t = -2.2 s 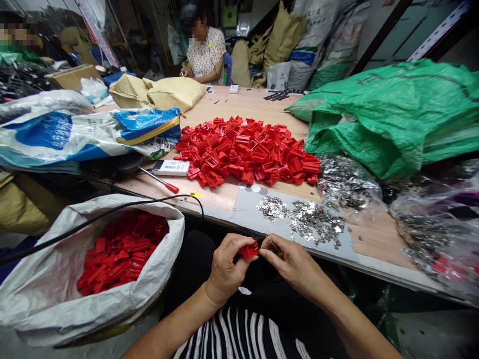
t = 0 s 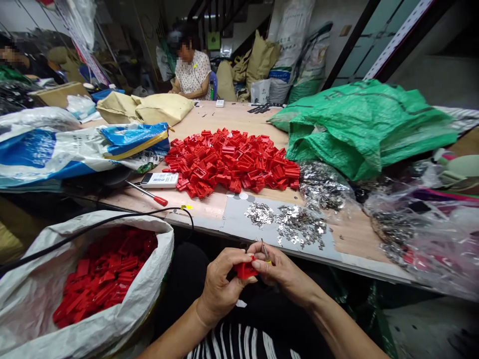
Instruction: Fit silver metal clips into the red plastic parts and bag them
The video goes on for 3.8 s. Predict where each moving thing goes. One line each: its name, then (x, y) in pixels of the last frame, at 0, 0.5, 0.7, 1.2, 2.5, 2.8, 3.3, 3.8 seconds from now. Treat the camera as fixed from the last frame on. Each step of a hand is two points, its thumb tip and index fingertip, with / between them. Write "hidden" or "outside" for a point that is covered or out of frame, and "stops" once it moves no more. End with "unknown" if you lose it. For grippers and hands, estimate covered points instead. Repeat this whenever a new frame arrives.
red plastic part: (245, 269) (232, 247) (231, 245) (233, 245) (233, 229) stops
small metal pick tool: (265, 251) hidden hidden hidden (251, 230) (244, 234) (243, 233) hidden
left hand: (256, 279)/(253, 260) (228, 243)/(227, 239) (224, 239)/(224, 242) (229, 239)/(229, 237) (239, 234)/(239, 223) stops
right hand: (254, 259)/(251, 257) (267, 231)/(263, 229) (265, 229)/(261, 227) (265, 227)/(265, 230) (252, 234)/(244, 229) (250, 235)/(244, 235) (250, 235)/(244, 237) (247, 235)/(240, 235)

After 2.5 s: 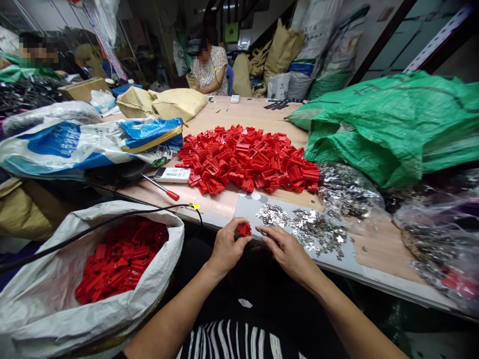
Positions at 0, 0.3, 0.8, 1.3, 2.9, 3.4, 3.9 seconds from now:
left hand: (250, 236)/(250, 224) (249, 234)/(253, 221) (251, 236)/(256, 220) (251, 237)/(254, 224) (141, 230)/(137, 226) (223, 256)/(228, 252) (243, 237)/(254, 238)
right hand: (264, 236)/(255, 230) (261, 238)/(255, 237) (261, 238)/(254, 238) (258, 237)/(251, 237) (275, 207)/(269, 199) (266, 191)/(263, 183) (261, 279)/(248, 268)

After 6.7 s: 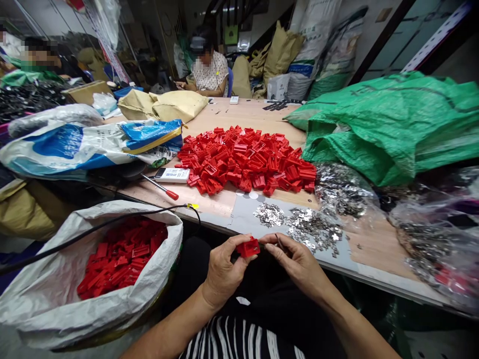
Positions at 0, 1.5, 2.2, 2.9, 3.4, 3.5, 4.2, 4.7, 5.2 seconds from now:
red plastic part: (249, 248) (247, 249) (244, 243) (245, 237) (241, 233) (240, 230) (245, 228) (245, 228) (242, 234)
small metal pick tool: (280, 243) hidden hidden hidden (265, 231) (264, 231) (253, 234) stops
left hand: (253, 253)/(253, 237) (253, 255)/(245, 240) (249, 247)/(242, 233) (245, 237)/(244, 221) (251, 241)/(243, 225) (250, 239)/(244, 224) (251, 236)/(254, 221) (251, 236)/(255, 223) (251, 241)/(250, 229)
right hand: (266, 244)/(260, 247) (281, 225)/(279, 226) (276, 217)/(275, 220) (257, 243)/(253, 249) (263, 234)/(254, 230) (264, 233)/(253, 230) (260, 237)/(254, 237) stops

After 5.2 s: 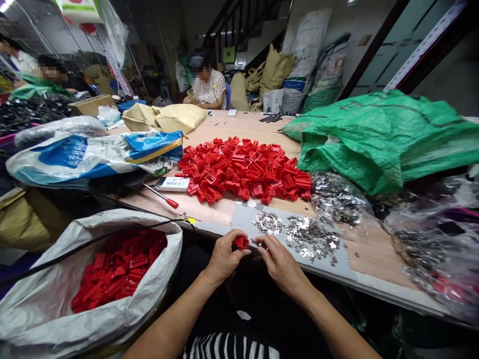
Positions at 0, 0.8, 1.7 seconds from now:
red plastic part: (241, 242) (243, 249) (248, 255)
left hand: (250, 250)/(249, 238) (238, 238)/(240, 242) (243, 245)/(241, 252)
right hand: (260, 247)/(253, 244) (254, 253)/(243, 242) (258, 250)/(245, 249)

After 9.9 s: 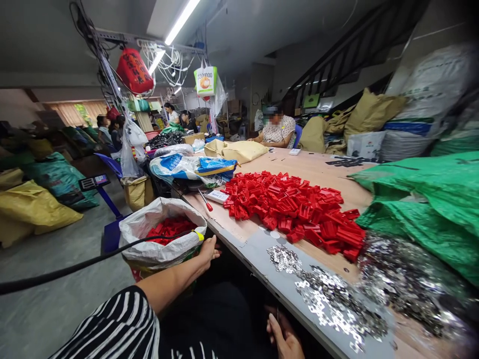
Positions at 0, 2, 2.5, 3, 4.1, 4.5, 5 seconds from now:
red plastic part: hidden hidden hidden (242, 213) (256, 279) (249, 272) (250, 271)
small metal pick tool: (278, 315) hidden hidden hidden (312, 319) hidden hidden
black cable with yellow tag: (121, 249) (123, 227) (149, 228) (182, 216) stops
silver metal clip: hidden hidden hidden hidden hidden (299, 286) (294, 276)
left hand: (217, 236)/(218, 238) (179, 213)/(186, 210) (227, 246)/(233, 250) (246, 219)/(241, 206) (259, 275)/(263, 279) (254, 281)/(253, 275) (253, 280)/(253, 265)

